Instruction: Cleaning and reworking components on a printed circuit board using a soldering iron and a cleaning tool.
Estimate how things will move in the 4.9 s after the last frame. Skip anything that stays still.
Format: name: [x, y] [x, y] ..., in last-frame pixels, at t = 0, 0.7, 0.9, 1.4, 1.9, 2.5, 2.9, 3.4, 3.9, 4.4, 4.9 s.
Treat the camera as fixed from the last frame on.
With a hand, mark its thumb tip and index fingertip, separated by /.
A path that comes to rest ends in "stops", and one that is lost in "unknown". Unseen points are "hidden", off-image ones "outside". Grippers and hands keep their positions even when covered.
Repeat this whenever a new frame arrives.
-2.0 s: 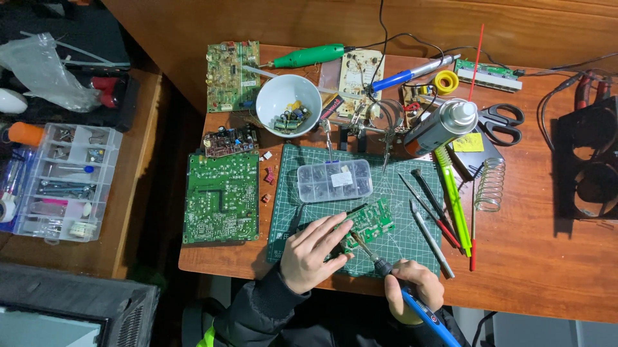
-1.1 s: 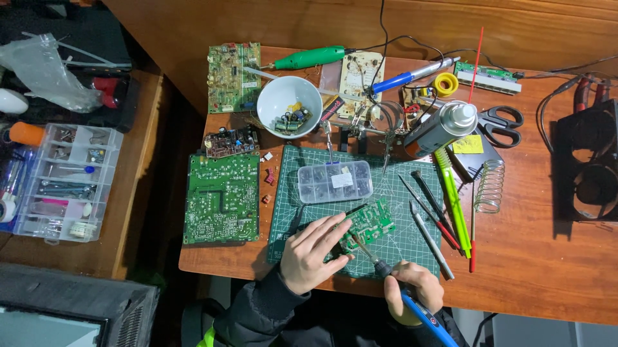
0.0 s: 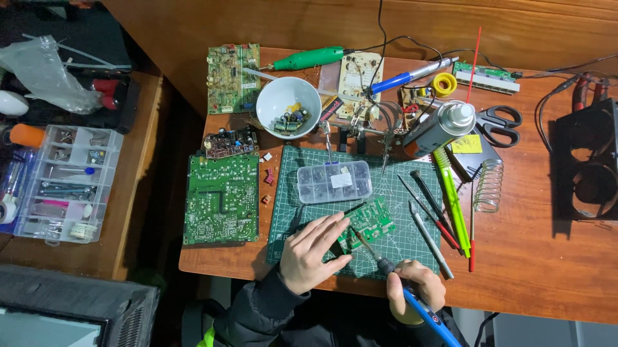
small green circuit board: [362, 226] [361, 226] [361, 226] [361, 225] [362, 226] [363, 226] [358, 225] [350, 221] [350, 217] stops
blue soldering iron with black collar: [405, 290] [408, 289] [410, 291] [410, 289] [406, 287] [407, 291] [443, 292] [441, 302] [438, 284] [430, 277] [431, 280]
left hand: [351, 250]/[345, 222] [352, 250]/[349, 225] [352, 250]/[349, 225] [351, 250]/[347, 222] [351, 250]/[348, 222] [352, 250]/[347, 222] [349, 249]/[336, 222] [341, 250]/[323, 224] [340, 240]/[331, 218] [343, 241]/[339, 221] [342, 239]/[337, 215]
right hand: [391, 271]/[398, 276] [396, 269]/[402, 275] [400, 271]/[405, 277] [403, 272]/[408, 278] [395, 271]/[401, 274] [395, 277]/[399, 278] [443, 280]/[448, 284] [428, 277]/[432, 285] [437, 268]/[440, 273] [430, 269]/[427, 264] [427, 265]/[424, 261]

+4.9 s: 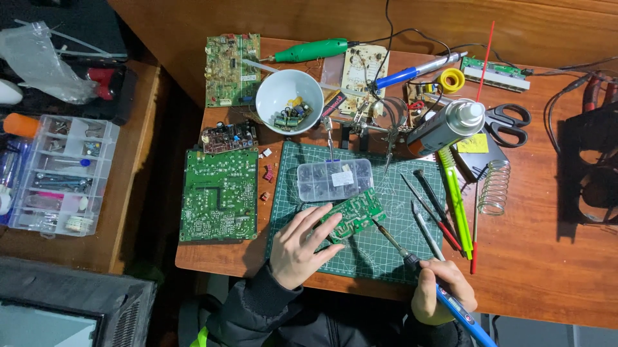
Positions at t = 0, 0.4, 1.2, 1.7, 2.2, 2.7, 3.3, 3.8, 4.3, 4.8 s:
blue soldering iron with black collar: [433, 284] [432, 287] [434, 292] [432, 288] [428, 281] [430, 281] [430, 282] [427, 288] [416, 286] [412, 291]
right hand: [429, 268]/[426, 265] [428, 267]/[425, 266] [431, 272]/[424, 277] [423, 271]/[419, 267] [410, 265]/[421, 261] [411, 262]/[422, 256] [415, 263]/[419, 259] [411, 266]/[411, 263] [395, 276]/[402, 266] [402, 275]/[408, 281]

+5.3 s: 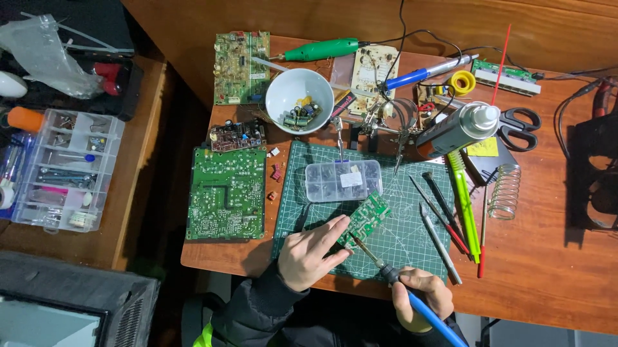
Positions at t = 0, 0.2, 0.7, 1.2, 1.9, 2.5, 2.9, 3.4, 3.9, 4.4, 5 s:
blue soldering iron with black collar: [409, 294] [407, 293] [406, 293] [404, 294] [401, 291] [400, 292] [399, 292] [401, 292] [406, 296] [452, 297] [460, 305]
left hand: [350, 245]/[342, 223] [349, 244]/[342, 221] [348, 245]/[342, 222] [349, 243]/[342, 220] [347, 244]/[341, 221] [349, 244]/[340, 220] [348, 243]/[340, 220] [349, 244]/[341, 220] [348, 243]/[344, 217] [355, 250]/[350, 216] [361, 243]/[367, 219]
right hand: [397, 282]/[405, 284] [395, 280]/[403, 282] [394, 279]/[402, 282] [391, 279]/[399, 281] [391, 280]/[398, 282] [389, 281]/[398, 285] [387, 281]/[396, 283] [391, 283]/[398, 283] [397, 285]/[404, 287] [453, 287]/[455, 294] [458, 287]/[461, 293]

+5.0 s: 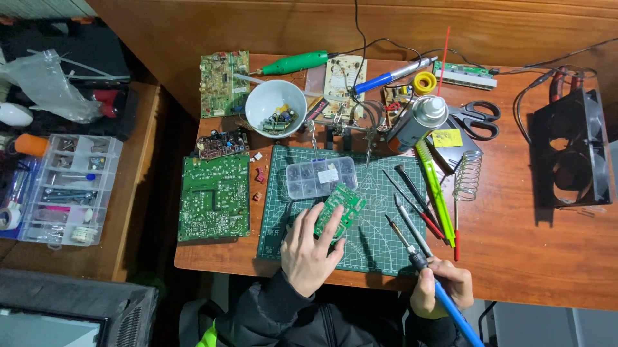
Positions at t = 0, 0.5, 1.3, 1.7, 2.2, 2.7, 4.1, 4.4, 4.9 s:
blue soldering iron with black collar: [433, 282] [436, 285] [444, 285] [446, 285] [443, 284] [440, 283] [408, 281] stops
left hand: [339, 232]/[339, 208] [364, 238]/[359, 227] [363, 218]/[365, 228] [363, 207]/[372, 200] [346, 231]/[341, 205] [337, 233]/[342, 207] [336, 238]/[343, 215] stops
right hand: [429, 266]/[433, 272] [431, 268]/[435, 273] [441, 271]/[446, 275] [442, 271]/[448, 275] [438, 270]/[443, 273] [437, 269]/[441, 271] [393, 264]/[397, 266] [400, 264]/[403, 268] [400, 262]/[403, 268]

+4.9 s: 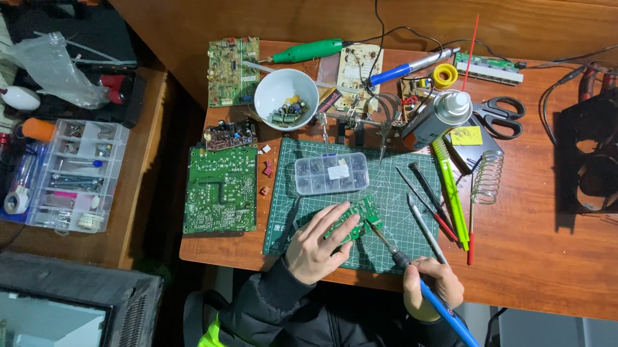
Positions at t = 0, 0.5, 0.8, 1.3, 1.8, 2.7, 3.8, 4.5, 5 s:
right hand: [411, 265]/[414, 271] [416, 263]/[419, 270] [420, 261]/[422, 269] [423, 262]/[424, 275] [424, 264]/[425, 275] [416, 267]/[419, 275] [410, 272]/[412, 281] [400, 273]/[403, 281] [424, 266]/[420, 270]

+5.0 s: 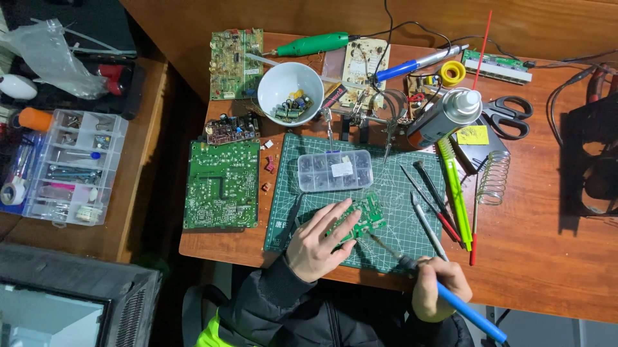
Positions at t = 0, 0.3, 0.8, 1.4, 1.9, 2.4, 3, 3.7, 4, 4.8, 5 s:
blue soldering iron with black collar: [436, 286] [434, 274] [428, 288] [420, 288] [422, 289] [421, 288] [417, 288] [423, 289] stops
left hand: [351, 234]/[355, 214] [347, 236]/[352, 212] [347, 236]/[352, 218] [346, 235]/[357, 221] [346, 235]/[356, 221] [345, 234]/[359, 226] [346, 234]/[358, 226] [346, 232]/[357, 222] [347, 233]/[356, 220] stops
right hand: [427, 267]/[423, 270] [413, 265]/[429, 262] [412, 269]/[420, 274] [404, 268]/[414, 273] [408, 270]/[416, 277] [405, 269]/[415, 273] [406, 272]/[414, 278] [411, 270]/[419, 280] stops

